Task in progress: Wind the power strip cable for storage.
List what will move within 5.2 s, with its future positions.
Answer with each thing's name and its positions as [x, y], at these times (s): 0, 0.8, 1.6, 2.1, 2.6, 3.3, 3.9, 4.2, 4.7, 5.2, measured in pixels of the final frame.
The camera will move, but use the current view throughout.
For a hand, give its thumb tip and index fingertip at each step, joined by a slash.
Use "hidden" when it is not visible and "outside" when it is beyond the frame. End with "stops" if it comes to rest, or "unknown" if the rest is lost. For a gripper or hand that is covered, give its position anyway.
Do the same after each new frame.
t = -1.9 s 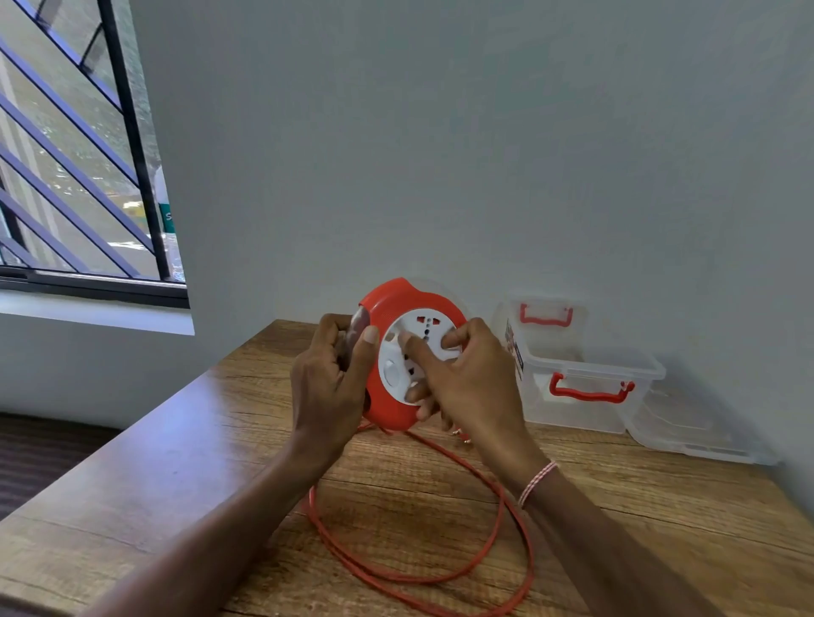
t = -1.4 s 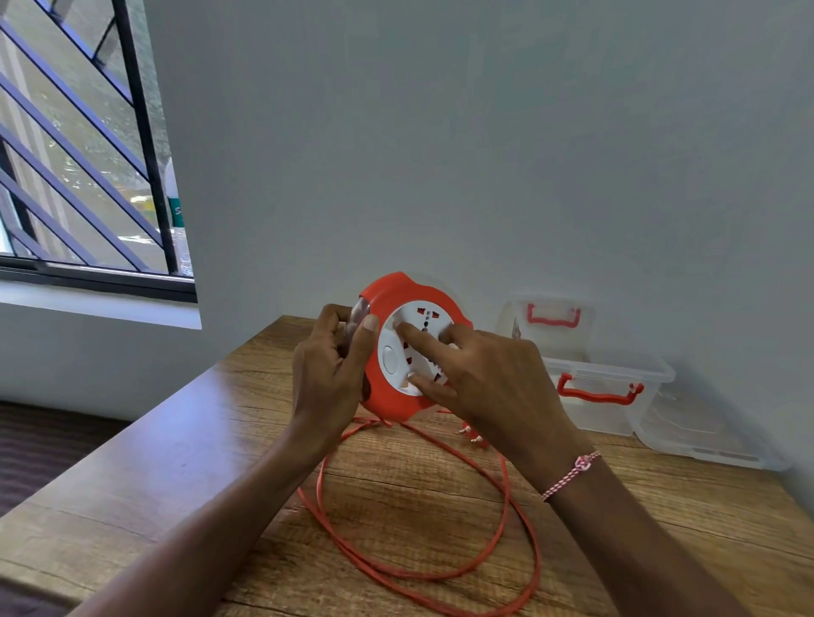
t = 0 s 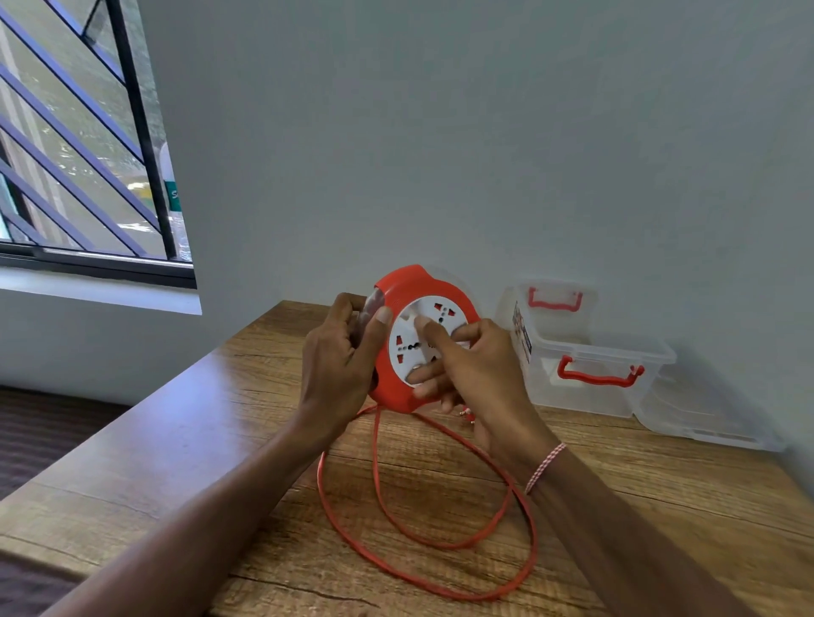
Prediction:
red and white round power strip reel: [421, 338] [424, 336] [421, 333] [413, 328] [420, 338] [409, 328] [424, 335] [410, 326] [425, 338] [413, 329]
left hand: [384, 309]/[374, 323] [386, 307]/[372, 324] [378, 304]/[369, 319] [371, 297]/[368, 311] [378, 306]/[371, 318] [368, 297]/[364, 307] [384, 305]/[372, 317] [368, 297]/[364, 306] [386, 305]/[372, 319] [368, 298]/[364, 306]
right hand: [427, 311]/[449, 328] [410, 323]/[448, 307] [400, 347]/[430, 294] [415, 344]/[423, 297] [408, 370]/[415, 307] [412, 356]/[411, 300] [415, 313]/[450, 311] [413, 352]/[417, 299] [402, 341]/[439, 306] [411, 350]/[424, 298]

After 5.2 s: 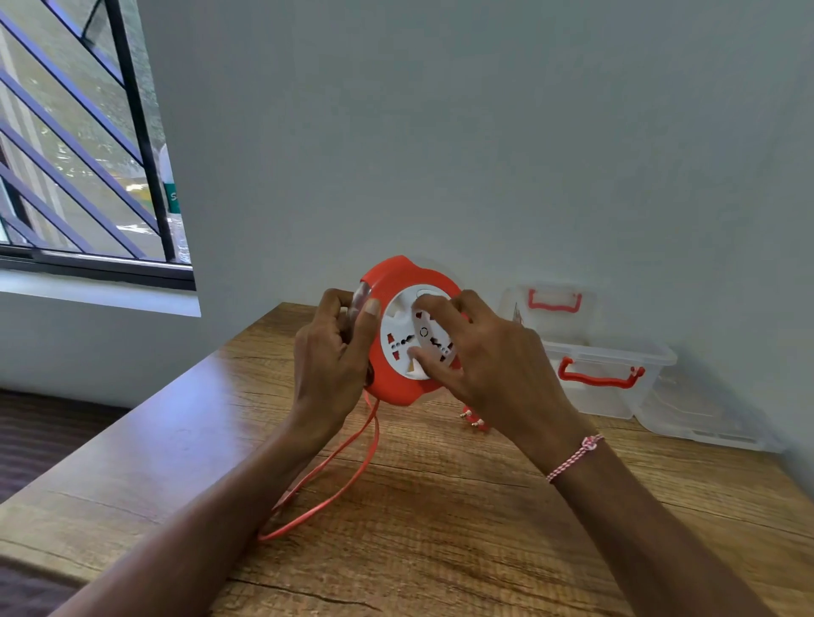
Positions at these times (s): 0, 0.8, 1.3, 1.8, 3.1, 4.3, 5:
red and white round power strip reel: [413, 331] [423, 341] [393, 318] [336, 294] [409, 332] [411, 336] [417, 335]
left hand: [368, 300]/[364, 308] [385, 309]/[374, 317] [338, 283]/[340, 307] [273, 273]/[275, 282] [363, 298]/[363, 306] [370, 299]/[365, 310] [375, 303]/[369, 312]
right hand: [412, 353]/[425, 300] [403, 338]/[445, 304] [393, 429]/[375, 416] [499, 491]/[505, 461] [435, 369]/[408, 309] [414, 371]/[411, 309] [416, 328]/[448, 303]

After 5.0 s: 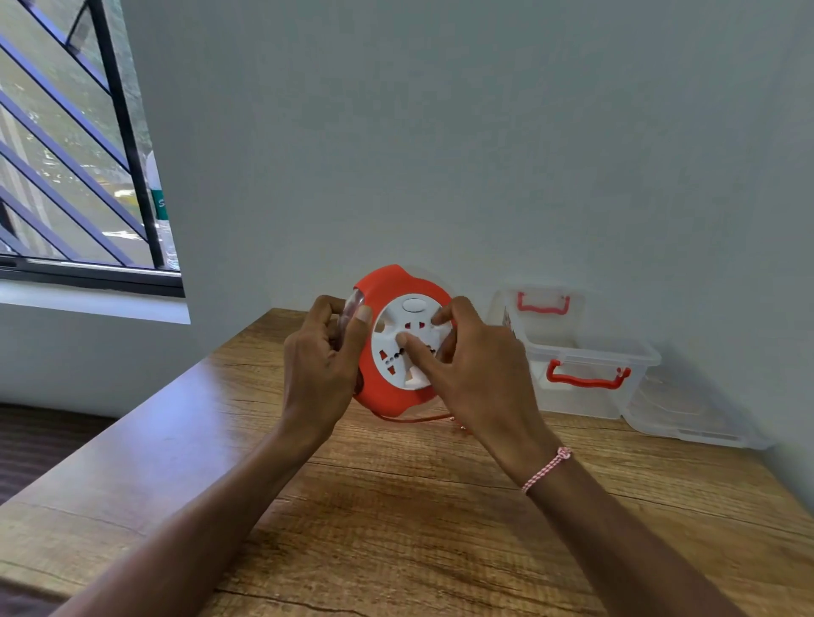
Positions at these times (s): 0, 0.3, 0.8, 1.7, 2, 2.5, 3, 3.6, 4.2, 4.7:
left hand: [363, 308]/[356, 317] [359, 302]/[351, 314] [369, 314]/[361, 328] [352, 303]/[349, 312] [363, 303]/[357, 313] [374, 313]/[363, 332] [364, 311]/[359, 322] stops
right hand: [404, 333]/[436, 307] [407, 378]/[396, 316] [389, 375]/[409, 311] [404, 358]/[406, 311] [413, 371]/[401, 315] [406, 325]/[441, 325] [409, 378]/[391, 313] [409, 336]/[432, 301] [434, 387]/[404, 333] [406, 377]/[405, 314]

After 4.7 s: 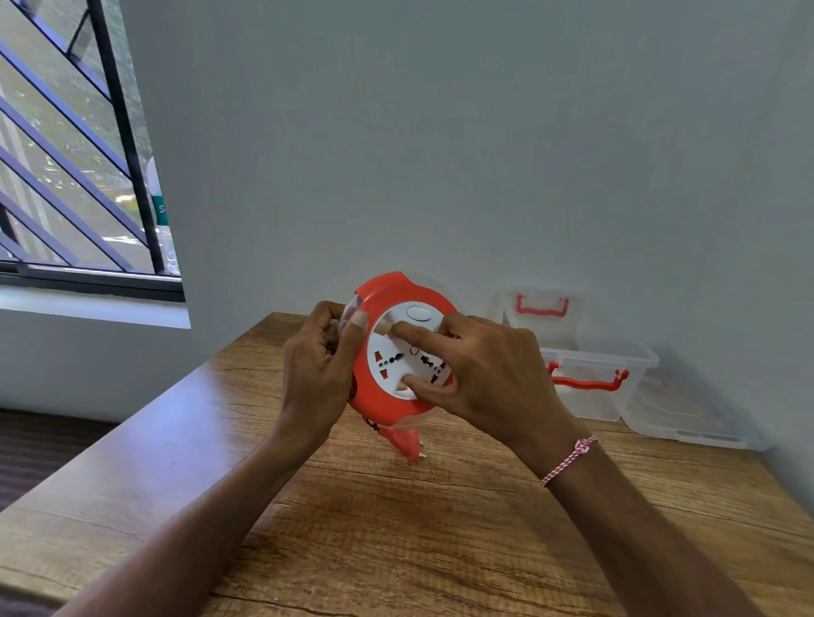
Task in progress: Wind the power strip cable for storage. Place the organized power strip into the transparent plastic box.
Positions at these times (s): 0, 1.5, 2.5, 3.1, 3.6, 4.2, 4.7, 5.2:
red and white round power strip reel: [403, 349] [395, 331] [397, 310] [494, 218] [579, 216] [534, 233] [391, 262] [363, 318]
clear plastic box with red latches: [572, 365] [572, 365] [572, 365] [572, 365] [555, 358] [491, 374] [381, 362] [381, 362]
left hand: [357, 313]/[357, 324] [339, 306]/[347, 327] [363, 319]/[365, 308] [447, 212]/[451, 225] [508, 268]/[498, 282] [439, 319]/[440, 328] [333, 353]/[333, 363] [327, 358]/[328, 369]
right hand: [405, 381]/[404, 318] [424, 326]/[443, 288] [422, 348]/[428, 326] [503, 228]/[522, 245] [583, 241]/[607, 252] [535, 242]/[556, 270] [407, 268]/[424, 270] [386, 328]/[401, 323]

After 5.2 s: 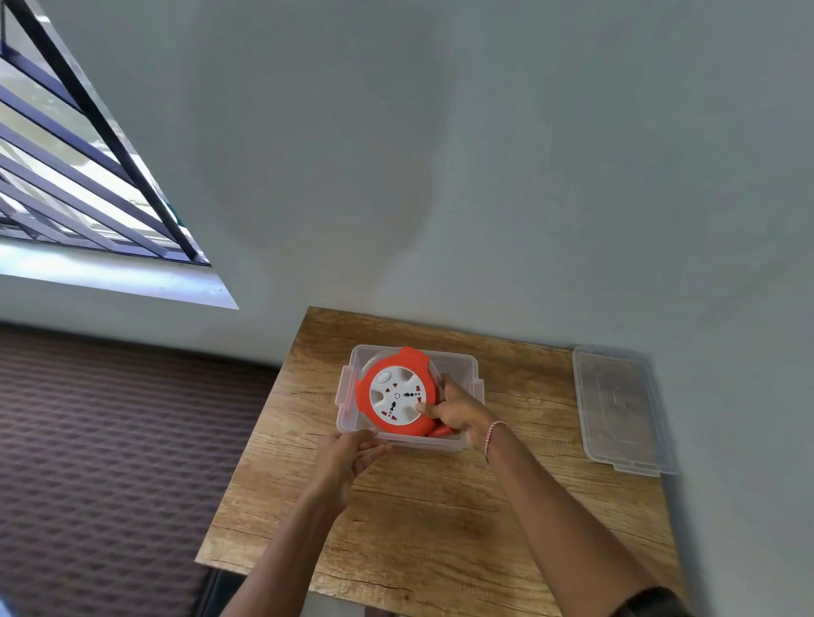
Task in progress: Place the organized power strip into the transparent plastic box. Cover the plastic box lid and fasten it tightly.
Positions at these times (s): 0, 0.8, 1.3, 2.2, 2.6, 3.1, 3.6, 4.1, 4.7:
clear plastic lid: [623, 410] [623, 410] [623, 410] [619, 411] [588, 376] [432, 360] [423, 391] [420, 395] [416, 391]
left hand: [374, 434]/[375, 434] [352, 414]/[341, 411] [420, 408]/[414, 394] [557, 510]/[543, 441] [518, 341]/[530, 355] [369, 354]/[384, 348] [358, 384]/[366, 372] [356, 389]/[364, 382] [355, 387]/[345, 364]
right hand: [415, 407]/[426, 385] [442, 415]/[448, 400] [552, 412]/[547, 414] [629, 471]/[636, 471] [633, 437]/[651, 450] [534, 378]/[531, 356] [487, 417]/[499, 394] [479, 421]/[496, 398] [483, 410]/[488, 393]

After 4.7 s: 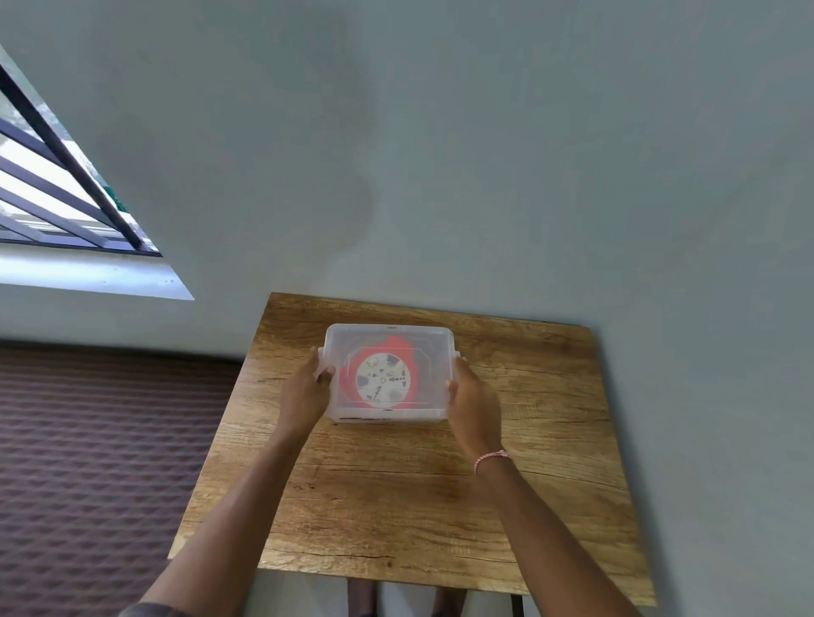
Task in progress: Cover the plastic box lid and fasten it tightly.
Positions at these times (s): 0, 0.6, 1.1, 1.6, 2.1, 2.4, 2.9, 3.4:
red and white round power strip reel: [382, 377] [382, 377] [382, 377] [382, 377] [382, 377] [383, 373] [403, 331] [408, 318]
clear plastic box with red latches: [387, 377] [387, 377] [387, 377] [389, 379] [388, 376] [390, 373] [408, 328] [412, 314]
clear plastic lid: [387, 369] [390, 369] [389, 370] [389, 371] [388, 368] [390, 365] [408, 321] [412, 309]
left hand: [325, 368]/[314, 346] [335, 375]/[323, 339] [323, 375]/[329, 372] [325, 373]/[323, 362] [345, 391]/[326, 358] [375, 448]/[357, 396] [399, 393]/[378, 344] [402, 380]/[384, 328]
right hand: [453, 380]/[457, 364] [453, 388]/[457, 357] [452, 384]/[451, 374] [455, 376]/[461, 358] [426, 396]/[444, 362] [399, 452]/[420, 403] [415, 399]/[435, 353] [419, 392]/[438, 339]

